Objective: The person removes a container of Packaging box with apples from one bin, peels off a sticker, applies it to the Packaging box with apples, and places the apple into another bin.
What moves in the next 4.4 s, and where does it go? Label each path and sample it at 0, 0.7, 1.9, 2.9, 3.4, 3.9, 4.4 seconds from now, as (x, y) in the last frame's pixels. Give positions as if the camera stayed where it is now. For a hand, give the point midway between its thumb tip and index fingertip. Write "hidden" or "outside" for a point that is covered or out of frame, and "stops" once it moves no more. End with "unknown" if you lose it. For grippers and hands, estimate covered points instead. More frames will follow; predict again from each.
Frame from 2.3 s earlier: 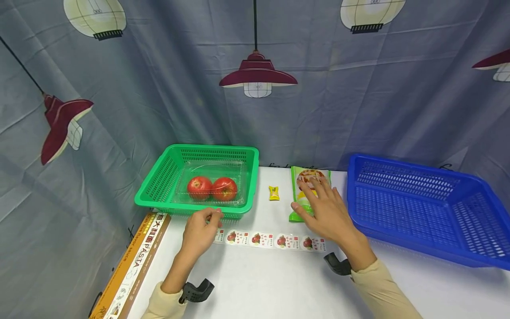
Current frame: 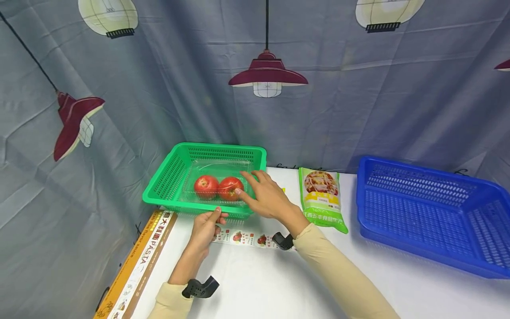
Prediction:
right hand: (243, 181) (233, 175) (225, 175) (231, 177) (230, 176) (232, 174) (234, 174)

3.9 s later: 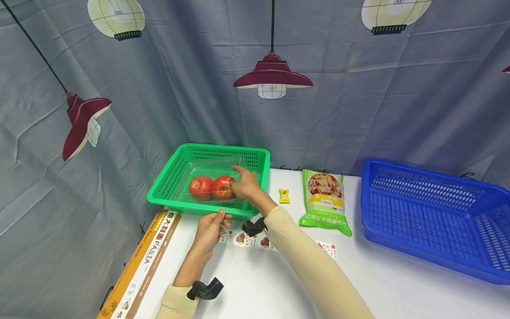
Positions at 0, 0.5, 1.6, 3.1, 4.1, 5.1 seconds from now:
clear plastic box with two apples: (214, 181) (215, 180) (218, 176) (236, 170) (257, 189) (276, 229)
right hand: (236, 175) (238, 175) (242, 170) (269, 164) (298, 187) (323, 230)

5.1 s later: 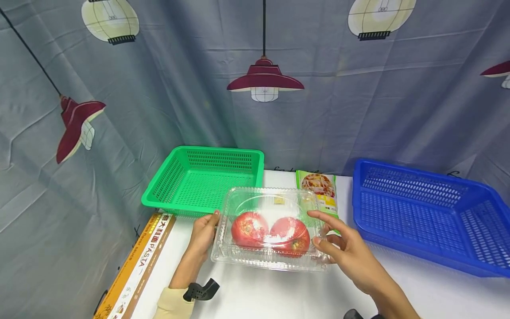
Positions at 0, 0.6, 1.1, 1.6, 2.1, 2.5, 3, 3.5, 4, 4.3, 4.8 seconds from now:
clear plastic box with two apples: (270, 228) (275, 247) (277, 264) (277, 276) stops
left hand: (226, 218) (226, 215) (227, 216) (227, 216) (226, 216) (226, 216) (226, 215) (220, 224) (213, 230) (213, 232) (219, 234)
right hand: (316, 227) (322, 246) (321, 263) (322, 279) (322, 286) (322, 287) (323, 286) (322, 287) (322, 286) (327, 283) (330, 276)

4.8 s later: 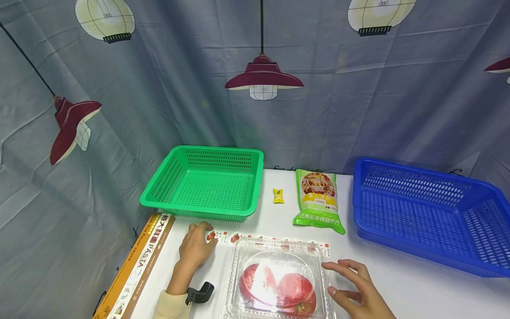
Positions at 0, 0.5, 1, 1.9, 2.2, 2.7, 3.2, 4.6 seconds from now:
strip of fruit stickers: (269, 243) (269, 242) (269, 243) (269, 244) (269, 244) (269, 244) (271, 241) (262, 229)
single fruit sticker: (217, 237) (217, 236) (218, 235) (219, 231) (220, 230) (222, 229) (228, 223) (253, 223)
left hand: (218, 235) (220, 234) (221, 238) (223, 228) (224, 224) (228, 222) (230, 213) (256, 209)
right hand: (329, 278) (330, 278) (332, 279) (333, 277) (335, 273) (334, 262) (320, 248) (267, 223)

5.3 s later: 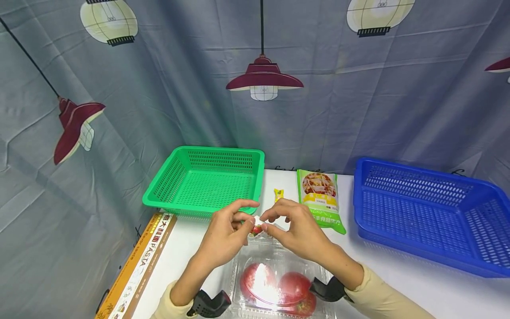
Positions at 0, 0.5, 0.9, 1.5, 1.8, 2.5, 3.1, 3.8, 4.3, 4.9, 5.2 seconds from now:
strip of fruit stickers: (261, 231) (260, 234) (260, 233) (259, 228) (263, 232) (267, 234) stops
single fruit sticker: (257, 227) (257, 229) (259, 232) (265, 229) (263, 226) (271, 226) (288, 232) (300, 257) (296, 269) (292, 273) (291, 274)
left hand: (261, 214) (262, 215) (259, 213) (247, 212) (242, 214) (224, 221) (216, 227) (213, 231) (214, 233) (220, 239) (232, 249)
right hand: (266, 226) (266, 228) (268, 230) (271, 228) (275, 226) (286, 226) (302, 231) (314, 250) (311, 262) (307, 267) (306, 267)

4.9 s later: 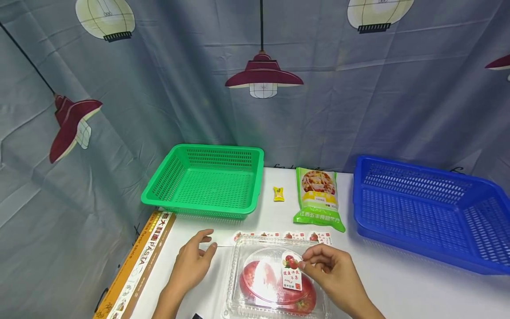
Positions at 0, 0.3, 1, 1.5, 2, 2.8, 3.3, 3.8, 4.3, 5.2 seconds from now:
left hand: (219, 238) (231, 248) (245, 272) stops
right hand: (306, 265) (306, 266) (305, 268) (304, 269) (304, 273) (290, 278) (292, 278) (292, 278) (308, 273) (356, 250)

